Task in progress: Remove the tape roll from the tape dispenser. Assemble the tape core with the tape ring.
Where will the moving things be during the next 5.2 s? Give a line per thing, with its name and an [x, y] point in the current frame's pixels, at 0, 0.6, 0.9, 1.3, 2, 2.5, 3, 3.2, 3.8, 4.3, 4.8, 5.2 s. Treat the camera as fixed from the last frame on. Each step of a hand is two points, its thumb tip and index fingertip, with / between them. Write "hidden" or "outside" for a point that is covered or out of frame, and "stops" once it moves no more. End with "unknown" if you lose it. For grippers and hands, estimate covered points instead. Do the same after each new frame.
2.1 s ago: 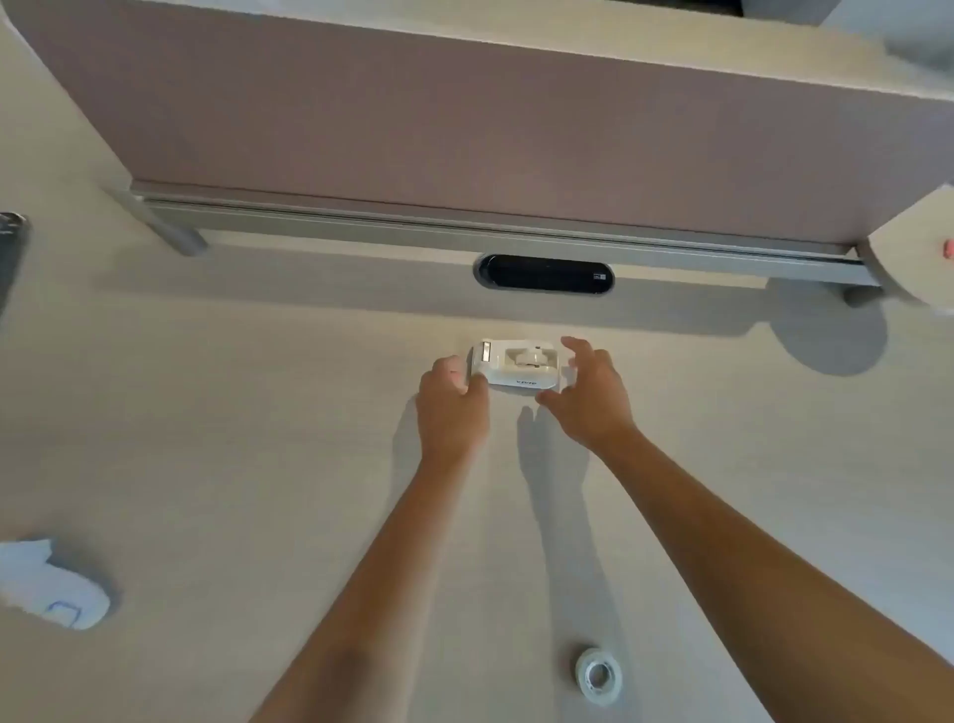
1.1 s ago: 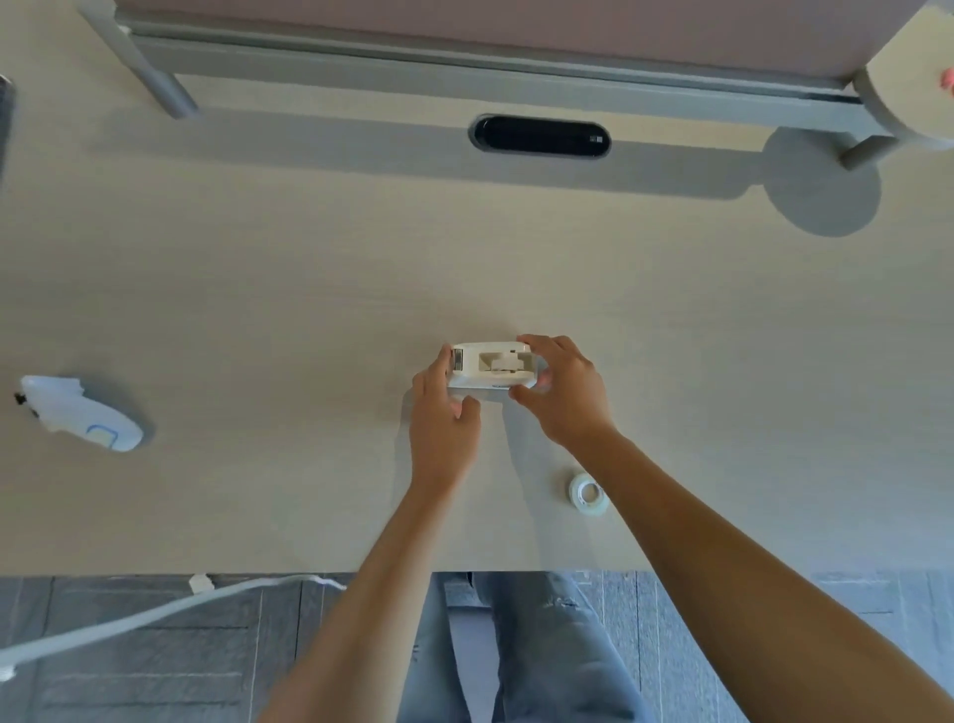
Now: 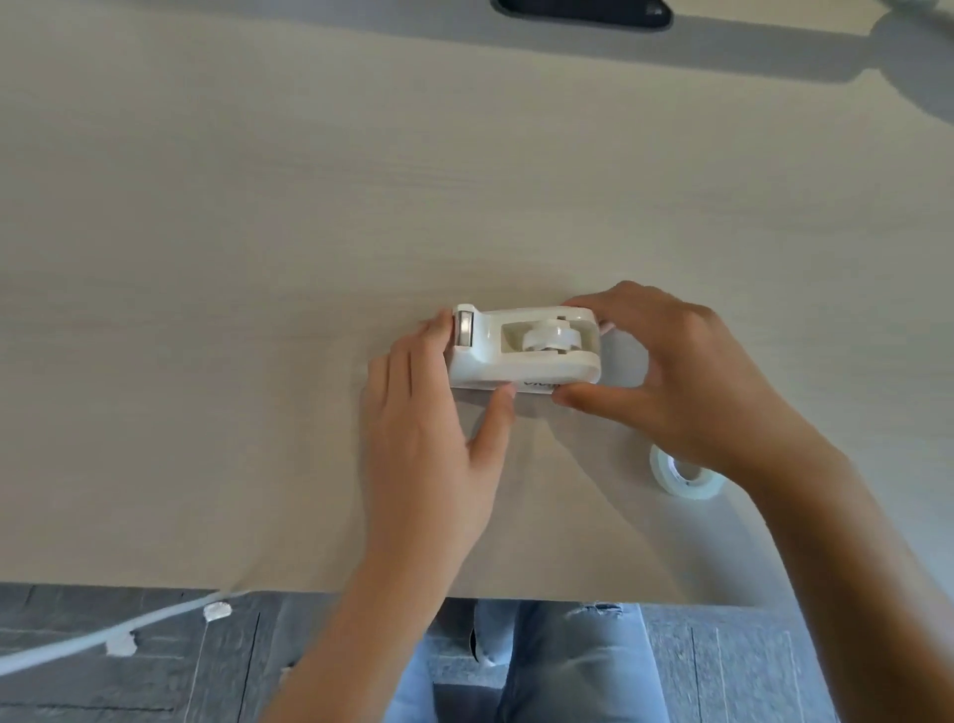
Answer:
white VIVID tape dispenser: [523, 349] [526, 426] [514, 424] [514, 420] [513, 407] stops
small white square spindle core: [552, 337] [552, 407] [535, 403] [542, 400] [628, 440] [749, 563] [783, 625] [774, 617] [749, 577] [855, 537] [852, 533] [836, 561]
thin white empty tape ring: [552, 335] [548, 400] [533, 400] [541, 395] [626, 438] [750, 560] [784, 622] [773, 615] [719, 568] [761, 593] [770, 558] [770, 558]
clear tape roll: [687, 468] [687, 468] [687, 468] [687, 468] [687, 468] [687, 468] [687, 468] [687, 468] [687, 468] [687, 468] [687, 465] [654, 512]
left hand: [502, 384]/[448, 326] [523, 497]/[486, 413] [526, 493]/[465, 400] [532, 499]/[492, 407] [559, 536]/[543, 474] [712, 562]/[735, 540] [754, 652]/[758, 620] [743, 633]/[747, 619] [715, 568]/[723, 584] [773, 589]/[757, 586] [692, 535]/[705, 486] [642, 596]/[662, 546]
right hand: [561, 395]/[564, 323] [593, 407]/[585, 365] [533, 409]/[533, 394] [558, 409]/[564, 401] [672, 460]/[655, 455] [768, 604]/[754, 571] [840, 687]/[796, 655] [829, 677]/[793, 654] [746, 611]/[769, 580] [875, 556]/[875, 530] [875, 546]/[871, 526] [857, 578]/[853, 556]

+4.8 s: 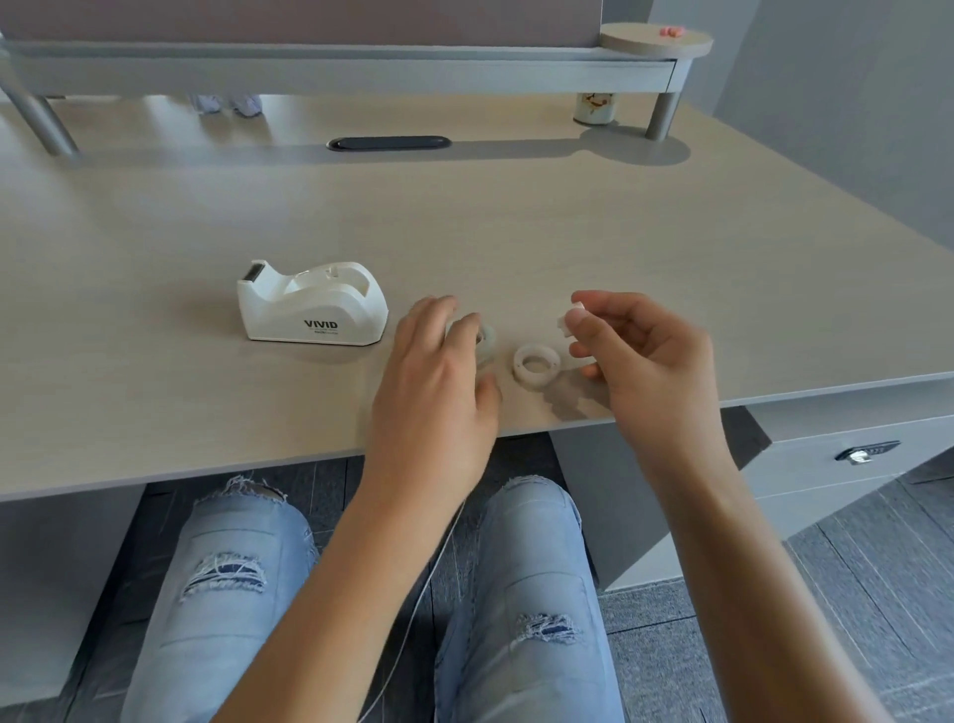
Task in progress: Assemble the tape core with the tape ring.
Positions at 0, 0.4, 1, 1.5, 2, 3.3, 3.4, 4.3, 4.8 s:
small white square spindle core: [572, 319] [557, 332] [499, 372] [443, 334] [419, 331] [420, 333] [424, 334] [434, 344] [441, 350]
clear tape roll: [473, 340] [454, 385] [429, 379] [431, 341] [413, 331] [393, 330] [393, 330] [414, 344] [426, 350]
left hand: [476, 377]/[472, 331] [452, 450]/[450, 389] [422, 386]/[425, 376] [408, 351]/[422, 339] [400, 353]/[409, 327] [392, 353]/[396, 323] [394, 353]/[395, 323] [417, 368]/[415, 343] [421, 368]/[422, 346]
right hand: [580, 313]/[576, 304] [563, 326]/[561, 317] [501, 389]/[503, 356] [460, 344]/[445, 312] [439, 347]/[429, 314] [445, 340]/[437, 315] [451, 342]/[440, 317] [466, 340]/[448, 323] [472, 350]/[439, 334]

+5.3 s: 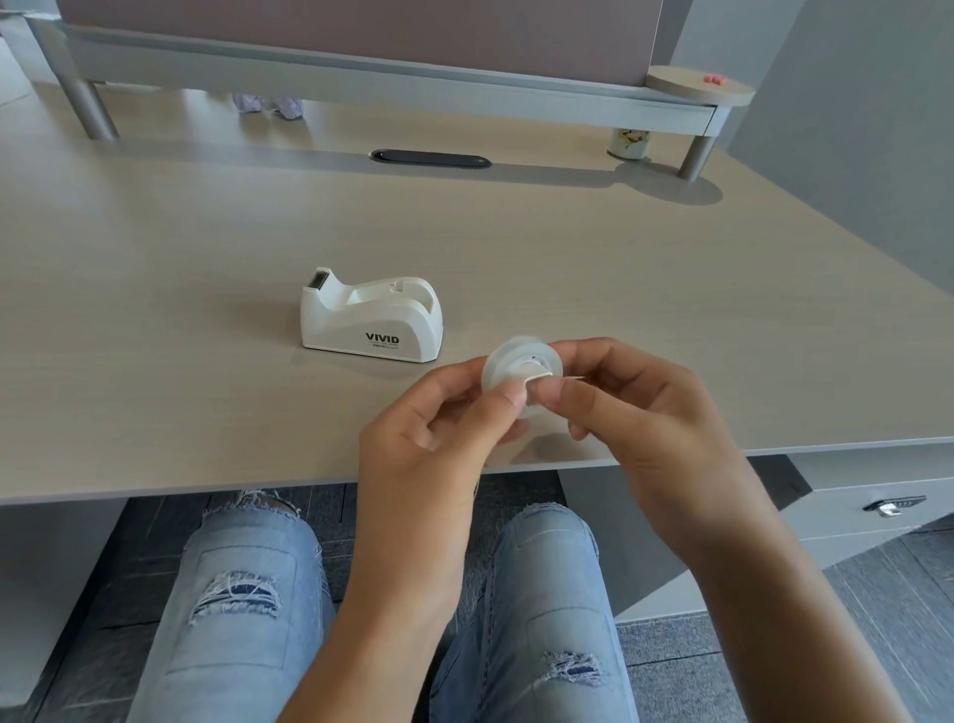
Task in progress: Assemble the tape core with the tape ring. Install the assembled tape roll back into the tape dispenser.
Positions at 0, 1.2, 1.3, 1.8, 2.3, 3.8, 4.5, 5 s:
small white square spindle core: [529, 379] [510, 379] [509, 379] [508, 383] [518, 396] hidden [488, 358] [433, 290]
clear tape roll: [522, 374] [505, 379] [504, 379] [507, 385] [516, 396] [512, 367] [485, 353] [433, 285]
left hand: [514, 393]/[520, 371] [497, 385]/[493, 372] [496, 385]/[494, 368] [491, 385]/[490, 374] [501, 399]/[505, 385] [498, 404]/[499, 377] [457, 364]/[461, 340] [372, 295]/[352, 257]
right hand: [551, 392]/[537, 370] [532, 385]/[527, 369] [528, 385]/[526, 369] [524, 388]/[526, 381] [539, 400]/[514, 387] [556, 370]/[534, 363] [498, 374]/[493, 346] [434, 299]/[446, 282]

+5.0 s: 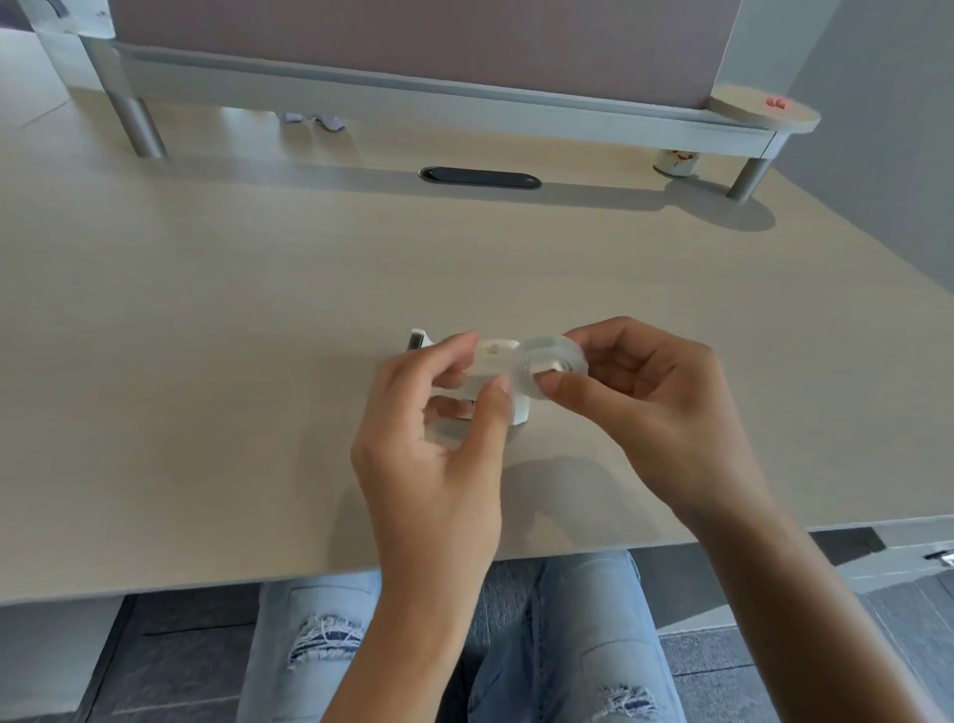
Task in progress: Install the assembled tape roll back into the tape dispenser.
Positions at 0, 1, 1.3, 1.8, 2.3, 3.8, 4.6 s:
white VIVID tape dispenser: [471, 380] [465, 385] [464, 384] [463, 383] [461, 382] [488, 392] [489, 397]
small white square spindle core: [549, 371] [493, 354] [490, 357] [483, 355] [478, 358] hidden hidden
clear tape roll: [549, 367] [493, 346] [488, 349] [480, 349] [473, 351] [485, 350] [491, 351]
left hand: [493, 381]/[473, 342] [470, 398]/[402, 331] [469, 393]/[404, 332] [470, 390]/[405, 330] [468, 388]/[381, 315] [471, 345]/[465, 340] [458, 324]/[461, 343]
right hand: [550, 381]/[561, 363] [498, 356]/[496, 338] [496, 354]/[485, 338] [494, 347]/[487, 344] [488, 342]/[481, 344] [507, 351]/[503, 343] [505, 351]/[494, 339]

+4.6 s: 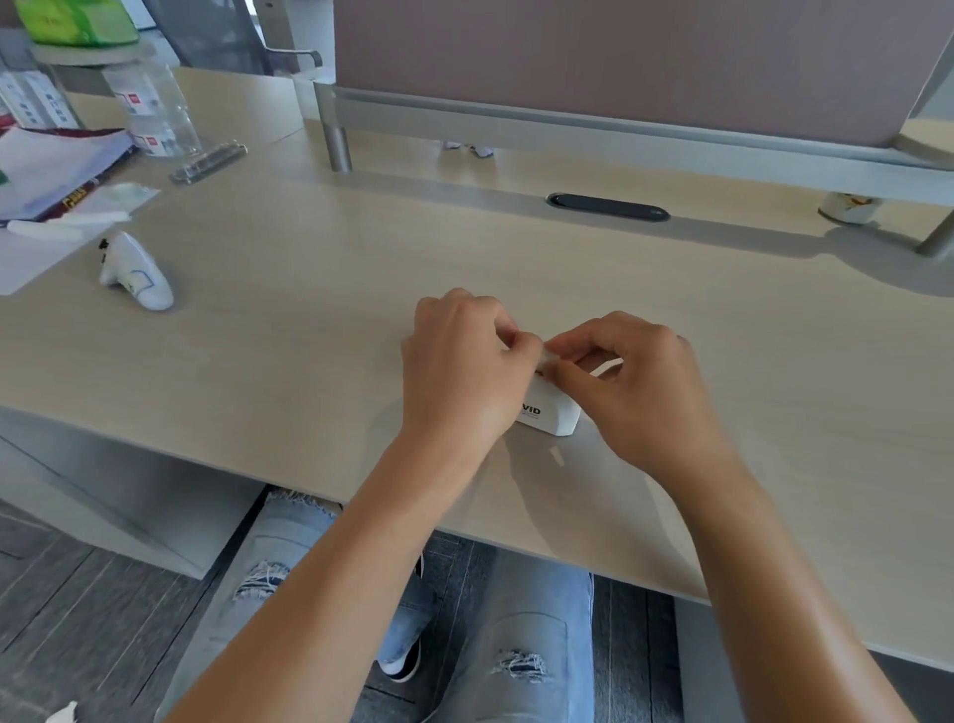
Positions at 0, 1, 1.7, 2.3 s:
white VIVID tape dispenser: [537, 402] [512, 388] [501, 387] [503, 388]
left hand: [518, 329]/[518, 347] [436, 318]/[448, 327] [399, 321]/[414, 326] [401, 341]/[417, 349]
right hand: [560, 363]/[552, 350] [518, 359]/[533, 337] [487, 318]/[495, 329] [467, 330]/[493, 310]

